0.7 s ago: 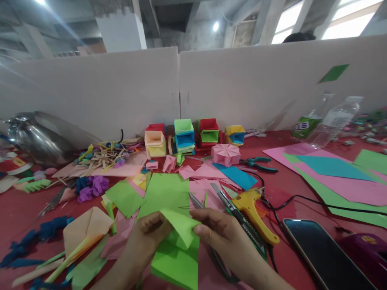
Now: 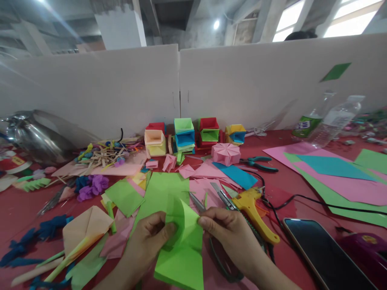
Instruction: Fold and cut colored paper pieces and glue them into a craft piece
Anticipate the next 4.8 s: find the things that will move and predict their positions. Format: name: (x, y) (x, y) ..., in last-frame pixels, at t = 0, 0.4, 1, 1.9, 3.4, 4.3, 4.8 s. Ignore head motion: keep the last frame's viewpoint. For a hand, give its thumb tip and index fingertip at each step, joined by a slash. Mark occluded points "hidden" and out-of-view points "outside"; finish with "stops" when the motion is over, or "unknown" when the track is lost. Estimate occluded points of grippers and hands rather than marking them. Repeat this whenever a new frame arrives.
left hand: (178, 224)/(174, 230) (185, 251)/(188, 227) (187, 239)/(186, 244) (180, 225)/(181, 234) (174, 221)/(171, 227) (177, 218)/(177, 229) (176, 222)/(175, 230)
right hand: (196, 216)/(200, 230) (195, 216)/(199, 229) (194, 218)/(200, 233) (196, 218)/(200, 231) (195, 220)/(195, 230) (198, 226)/(194, 224) (197, 220)/(191, 219)

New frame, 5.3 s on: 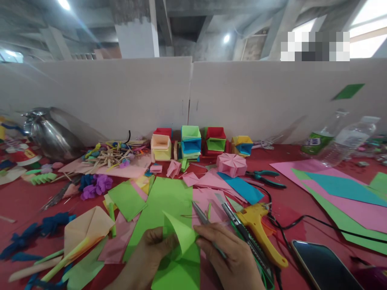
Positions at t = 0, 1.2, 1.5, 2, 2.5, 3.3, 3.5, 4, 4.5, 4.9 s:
folded green origami paper: (179, 255) (180, 253) (180, 254) (176, 250) (176, 247) (178, 253) (178, 252) (181, 256) (184, 261) (181, 256)
left hand: (185, 236)/(187, 237) (185, 240)/(185, 237) (183, 238)/(184, 236) (178, 242)/(177, 241) (170, 235)/(168, 246) (174, 238)/(172, 245) (176, 232)/(174, 236) (185, 240)/(185, 240) (191, 251)/(190, 245) (186, 240)/(184, 228)
right hand: (201, 238)/(191, 231) (197, 240)/(190, 230) (196, 241)/(191, 232) (195, 241)/(187, 236) (202, 237)/(196, 238) (194, 246)/(195, 249) (195, 239)/(195, 245) (198, 231)/(201, 247) (191, 243)/(200, 248) (200, 236)/(194, 232)

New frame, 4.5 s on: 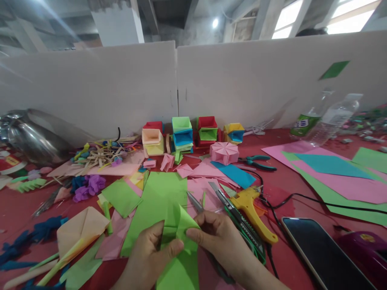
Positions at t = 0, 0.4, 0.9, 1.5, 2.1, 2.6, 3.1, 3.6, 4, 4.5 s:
folded green origami paper: (180, 248) (176, 244) (175, 244) (172, 241) (173, 237) (175, 245) (176, 255) (175, 254) (185, 254) (188, 256)
left hand: (185, 238)/(185, 233) (181, 229)/(179, 218) (181, 232)/(183, 230) (180, 232)/(180, 231) (164, 221)/(163, 223) (164, 225)/(162, 222) (172, 228)/(174, 232) (173, 220)/(170, 227) (179, 229)/(176, 228) (179, 234)/(177, 233)
right hand: (185, 231)/(195, 235) (194, 224)/(188, 220) (191, 225)/(185, 224) (190, 227)/(181, 226) (197, 220)/(190, 226) (191, 226)/(188, 224) (187, 231)/(185, 234) (187, 231)/(183, 224) (190, 227)/(186, 221) (188, 228)/(187, 229)

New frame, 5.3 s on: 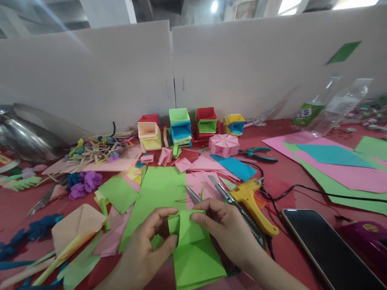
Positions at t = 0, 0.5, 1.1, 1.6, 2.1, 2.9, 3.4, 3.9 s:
folded green origami paper: (192, 249) (187, 254) (190, 251) (185, 246) (179, 244) (187, 209) (179, 212) (187, 241)
left hand: (177, 234)/(175, 213) (174, 226)/(172, 240) (180, 229)/(172, 240) (179, 230)/(176, 236) (177, 228)/(177, 216) (175, 236)/(176, 231) (171, 223)/(172, 228) (186, 236)/(181, 243)
right hand: (191, 214)/(192, 217) (186, 227)/(185, 225) (187, 219)/(189, 224) (188, 226)/(188, 223) (189, 223)/(187, 222) (200, 207)/(201, 216) (184, 237)/(171, 232) (192, 217)/(192, 224)

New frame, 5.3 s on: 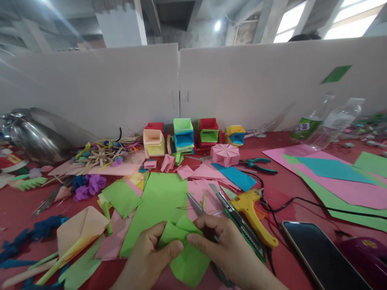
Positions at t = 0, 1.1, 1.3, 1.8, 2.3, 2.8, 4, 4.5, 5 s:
folded green origami paper: (187, 250) (189, 257) (190, 258) (186, 258) (186, 258) (186, 259) (185, 260) (184, 255) (183, 257)
left hand: (185, 243)/(186, 240) (182, 238)/(178, 255) (180, 233)/(169, 257) (186, 245)/(182, 252) (190, 248)/(189, 241) (190, 248)/(188, 241) (188, 246)/(187, 237) (184, 240)/(182, 232) (186, 239)/(185, 233)

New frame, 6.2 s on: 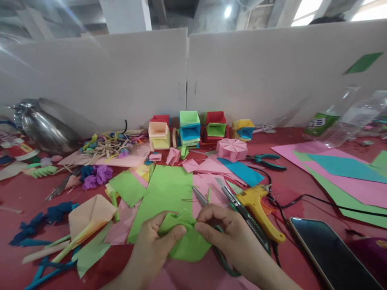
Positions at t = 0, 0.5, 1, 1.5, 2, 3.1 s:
folded green origami paper: (187, 237) (188, 241) (186, 228) (187, 221) (187, 232) (187, 237)
left hand: (188, 225)/(187, 221) (186, 223)/(185, 224) (187, 219)/(185, 222) (179, 213)/(177, 228) (192, 233)/(191, 229) unknown
right hand: (194, 223)/(200, 230) (192, 228)/(200, 234) (198, 216)/(209, 226) (200, 212)/(212, 223) (198, 223)/(208, 232) (197, 222)/(202, 235)

